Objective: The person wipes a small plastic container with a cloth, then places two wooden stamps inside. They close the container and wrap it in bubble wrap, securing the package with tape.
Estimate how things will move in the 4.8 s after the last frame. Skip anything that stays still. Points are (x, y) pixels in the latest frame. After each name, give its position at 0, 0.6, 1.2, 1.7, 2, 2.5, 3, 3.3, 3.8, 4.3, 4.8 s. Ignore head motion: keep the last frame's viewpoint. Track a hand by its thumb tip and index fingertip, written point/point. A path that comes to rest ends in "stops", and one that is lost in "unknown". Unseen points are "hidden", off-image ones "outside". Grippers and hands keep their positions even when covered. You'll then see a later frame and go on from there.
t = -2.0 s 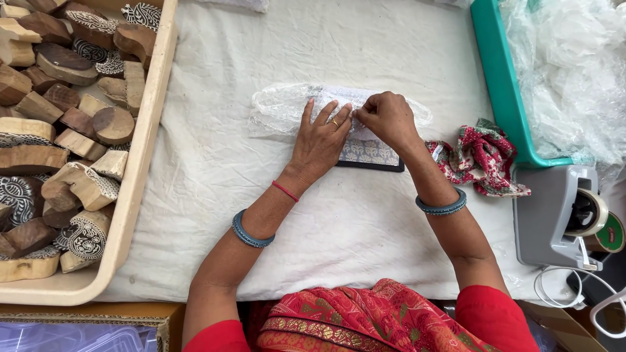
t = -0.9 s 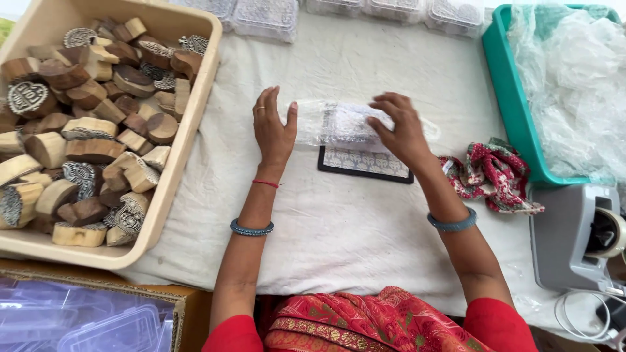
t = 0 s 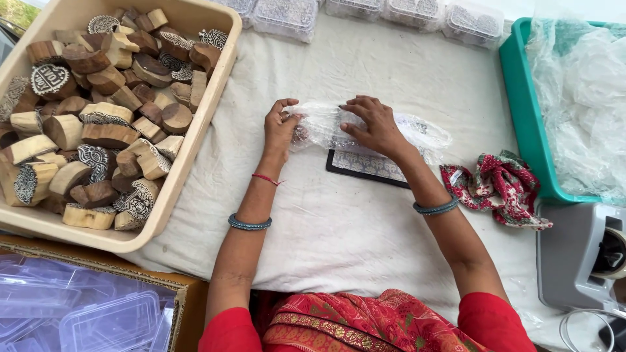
bubble wrap sheet around a small plastic container: (364, 130) (379, 130) (404, 133) (399, 132) (400, 136) (394, 133) (396, 132) (399, 133) (397, 136) (387, 132) (386, 131)
left hand: (300, 115)/(297, 101) (314, 109)/(322, 99) (368, 98)/(374, 90) (361, 136)/(341, 96) (385, 150)/(362, 102) (384, 150)/(377, 113) (383, 153)/(383, 116) (373, 155)/(388, 120) (370, 154)/(390, 123) (384, 161)/(391, 121) (388, 163)/(392, 121)
right hand: (341, 128)/(344, 109) (347, 130)/(348, 121) (354, 133)/(373, 98) (375, 111)/(381, 109) (380, 118)/(388, 95) (397, 126)/(399, 111) (381, 157)/(390, 124) (407, 141)/(409, 122) (437, 134)/(449, 122) (419, 143)/(422, 133) (414, 165)/(420, 147)

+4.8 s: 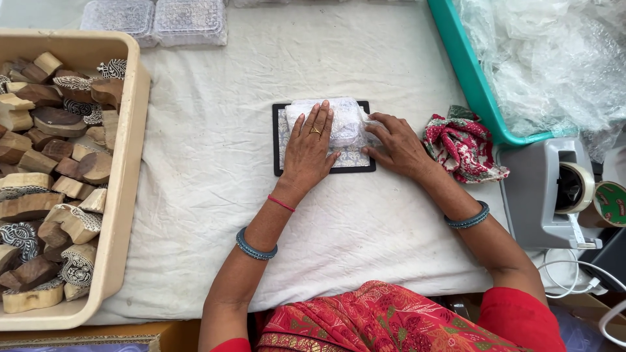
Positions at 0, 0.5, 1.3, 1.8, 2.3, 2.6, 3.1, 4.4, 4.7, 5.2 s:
left hand: (340, 153)/(330, 110) (346, 155)/(332, 111) (346, 160)/(338, 117) (347, 162)/(341, 117) (330, 155)/(325, 116) (330, 152)/(325, 106) (333, 150)/(325, 123) (336, 147)/(325, 127) (337, 143)/(328, 117) (338, 147)/(328, 111)
right hand: (366, 149)/(367, 129) (362, 132)/(376, 104) (369, 119)/(369, 112) (346, 110)/(352, 106) (353, 119)/(349, 106) (337, 120)/(341, 114) (345, 126)/(340, 115) (341, 130)/(333, 116) (338, 128)/(332, 117) (338, 126)/(330, 114)

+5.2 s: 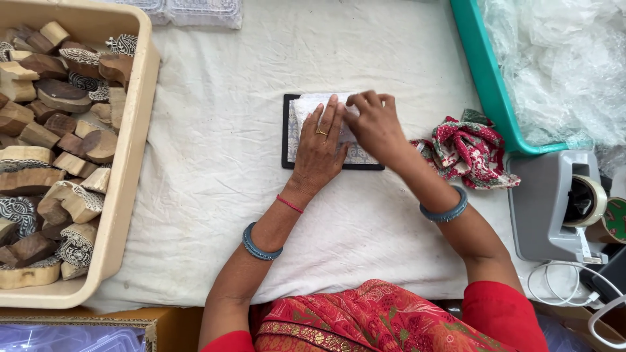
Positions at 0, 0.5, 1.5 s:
left hand: (348, 143)/(343, 106) (341, 141)/(332, 114) (351, 153)/(353, 126)
right hand: (350, 122)/(343, 109) (347, 120)/(344, 104) (355, 115)/(348, 94)

